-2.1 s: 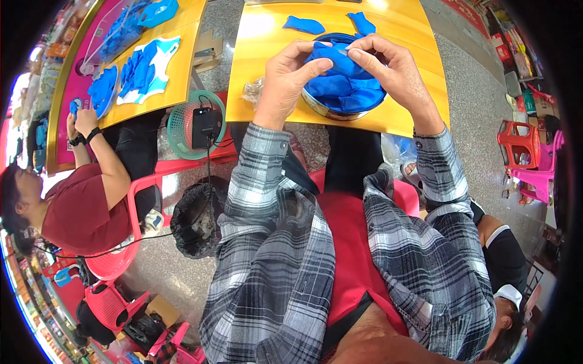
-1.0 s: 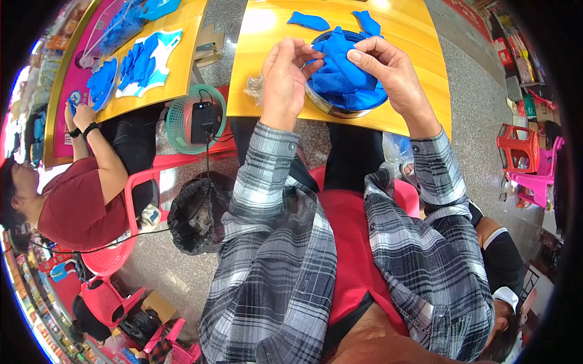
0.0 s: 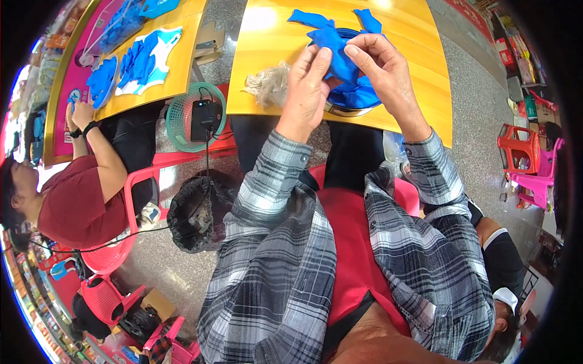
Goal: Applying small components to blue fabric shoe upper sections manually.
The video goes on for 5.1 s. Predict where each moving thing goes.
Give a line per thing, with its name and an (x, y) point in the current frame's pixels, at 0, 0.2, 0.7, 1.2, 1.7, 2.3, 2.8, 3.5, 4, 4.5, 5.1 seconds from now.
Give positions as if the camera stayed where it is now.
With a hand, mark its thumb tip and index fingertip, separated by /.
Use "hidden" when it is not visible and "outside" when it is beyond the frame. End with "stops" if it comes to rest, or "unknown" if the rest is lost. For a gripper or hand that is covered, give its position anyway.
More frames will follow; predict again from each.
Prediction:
blue fish-shaped fabric piece: (335, 53) (329, 52) (320, 53) (322, 59) (327, 52) (351, 64) (366, 39) (344, 57) (345, 66) (332, 71) (336, 65)
left hand: (325, 50)/(334, 46) (318, 52)/(326, 44) (319, 47)/(313, 38) (307, 45)/(312, 33) (298, 41)/(309, 43) (331, 64)/(335, 70) (307, 52)/(331, 56) (347, 66)/(333, 53) (340, 67)/(337, 55) (315, 67)/(305, 57) (322, 69)/(324, 44)
right hand: (350, 51)/(347, 48) (349, 57)/(347, 51) (343, 63)/(341, 57) (341, 63)/(332, 68) (344, 59)/(343, 52) (362, 47)/(351, 40) (383, 23)/(362, 16) (356, 40)/(344, 39) (353, 55)/(343, 52) (336, 62)/(321, 71) (351, 53)/(334, 69)

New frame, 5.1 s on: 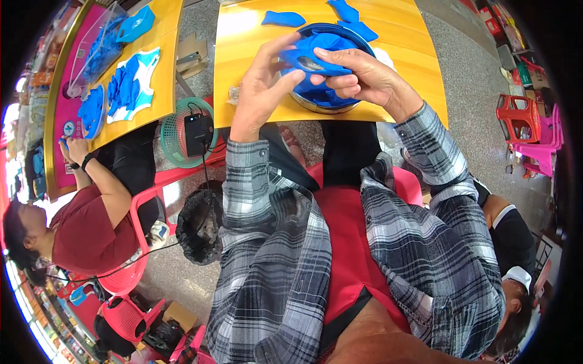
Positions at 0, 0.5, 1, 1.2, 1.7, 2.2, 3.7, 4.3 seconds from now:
blue fish-shaped fabric piece: (312, 63) (300, 65) (308, 65) (308, 67) (298, 60) (311, 50) hidden (335, 17)
blue fish-shaped fabric piece: hidden hidden hidden hidden hidden hidden (325, 17) (301, 30)
left hand: (298, 69)/(296, 43) (289, 64)/(288, 59) (303, 65)/(302, 60) (300, 63)/(299, 61) (279, 55)/(281, 54) (272, 57)/(282, 59) (261, 74)/(257, 67) (306, 48)/(303, 48)
right hand: (324, 48)/(311, 66) (323, 68)/(321, 56) (324, 58)/(322, 56) (319, 62)/(321, 60) (318, 68)/(323, 80) (329, 42)/(322, 44) (336, 15)/(334, 17) (320, 38)/(317, 35)

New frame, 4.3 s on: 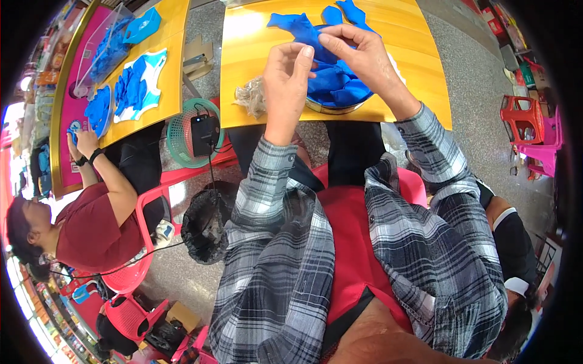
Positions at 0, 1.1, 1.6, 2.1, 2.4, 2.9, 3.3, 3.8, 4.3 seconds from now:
blue fish-shaped fabric piece: (306, 33) (314, 49) (243, 50) (213, 89) (223, 119) (273, 119) (256, 109) (235, 110) (231, 91)
clear plastic packet of beige filling: (252, 96) (252, 96) (252, 96) (252, 96) (252, 96) (270, 101) (270, 94) (238, 95) (255, 63)
left hand: (311, 51)/(308, 50) (303, 62)/(304, 59) (238, 65)/(239, 51) (208, 96)/(198, 90) (217, 118)/(221, 106) (270, 98)/(253, 87) (248, 85)/(247, 83) (236, 81)/(233, 79) (227, 54)/(239, 60)
right hand: (324, 41)/(322, 38) (317, 50)/(323, 56) (251, 45)/(266, 45) (258, 63)/(262, 61) (281, 74)/(277, 72) (280, 66)/(278, 62) (269, 65)/(270, 61) (242, 49)/(243, 53) (262, 43)/(253, 38)

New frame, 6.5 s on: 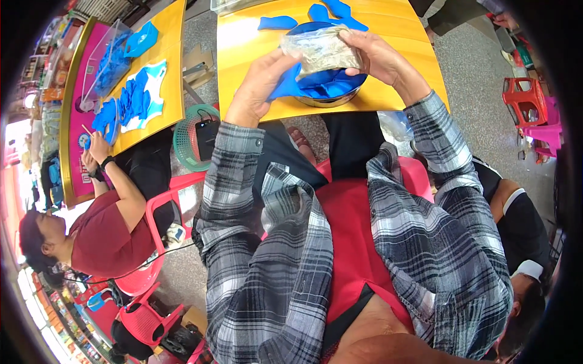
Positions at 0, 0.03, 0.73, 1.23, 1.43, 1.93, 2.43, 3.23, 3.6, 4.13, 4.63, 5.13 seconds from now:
blue fish-shaped fabric piece: (286, 85) (286, 84) (288, 91) (263, 89) (267, 88) (316, 98) (297, 80) (292, 51) (286, 50) (282, 51) (294, 44) (301, 43)
clear plastic packet of beige filling: (322, 51) (321, 51) (324, 48) (321, 54) (319, 58) (324, 40) (351, 40) (351, 66) (343, 72) (320, 72) (334, 72) (332, 73)
left hand: (301, 57)/(306, 57) (299, 56)/(304, 55) (304, 55)/(307, 51) (276, 63)/(286, 53) (271, 57)/(285, 56) (321, 66)/(317, 55) (289, 52)/(302, 56) (298, 65)/(289, 38) (286, 48)/(279, 28) (282, 49)/(286, 54) (287, 49)/(282, 47) (301, 56)/(295, 52)
right hand: (342, 35)/(329, 39) (343, 33)/(330, 36) (350, 41)/(336, 35) (354, 44)/(339, 43) (355, 41)/(343, 44) (347, 22)/(336, 17) (356, 4)/(337, 1) (338, 43)/(322, 40) (323, 62)/(316, 62) (315, 68)/(308, 60) (316, 55)/(307, 45) (311, 50)/(308, 51)

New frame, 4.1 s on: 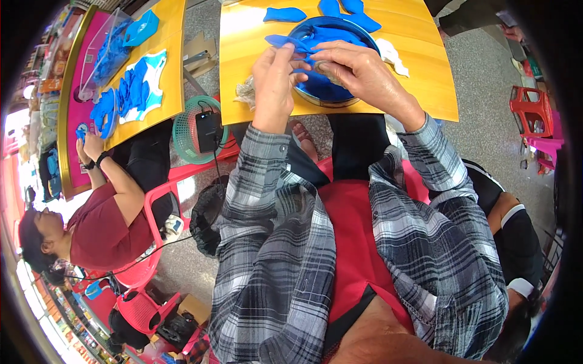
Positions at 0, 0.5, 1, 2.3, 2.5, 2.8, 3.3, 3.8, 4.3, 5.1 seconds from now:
blue fish-shaped fabric piece: (290, 45) (303, 39) (311, 38) (313, 32) (315, 33) (324, 34) (320, 32) (303, 35) (297, 37) (310, 34)
clear plastic packet of beige filling: (330, 71) (345, 73) (342, 73) (335, 66) (330, 68) (335, 69) (336, 67) (329, 63) (323, 67) (334, 64)
left hand: (290, 44)/(294, 50) (296, 44)/(290, 41) (310, 53)/(304, 48) (309, 48)/(299, 41) (307, 45)/(301, 41) (319, 46)/(314, 43) (319, 46)/(314, 43) (305, 46)/(295, 40) (298, 48)/(288, 36) (305, 45)/(302, 46)
right hand: (325, 67)/(317, 58) (327, 54)/(318, 42) (321, 47)/(318, 48) (326, 45)/(324, 39) (323, 50)/(321, 42) (325, 47)/(329, 37) (325, 45)/(333, 39) (320, 51)/(314, 42) (314, 52)/(310, 46) (329, 42)/(324, 40)

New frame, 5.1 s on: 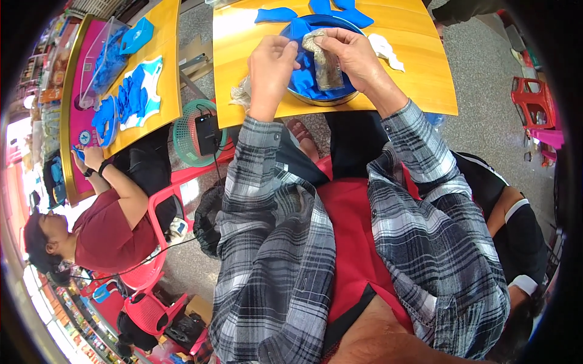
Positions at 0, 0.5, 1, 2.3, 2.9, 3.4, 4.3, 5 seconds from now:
blue fish-shaped fabric piece: (299, 33) (300, 29) (297, 32) (298, 43) (302, 40) (299, 35) (296, 38) (309, 41)
clear plastic packet of beige filling: (325, 61) (315, 52) (315, 47) (314, 46) (310, 48) (306, 44) (298, 44) hidden
right hand: (318, 39)/(314, 38) (311, 48)/(308, 36) (309, 46)/(311, 36) (313, 41)/(312, 34) (307, 48)/(313, 44) (304, 42)/(311, 39) (305, 50)/(304, 45) (309, 39)/(314, 26)

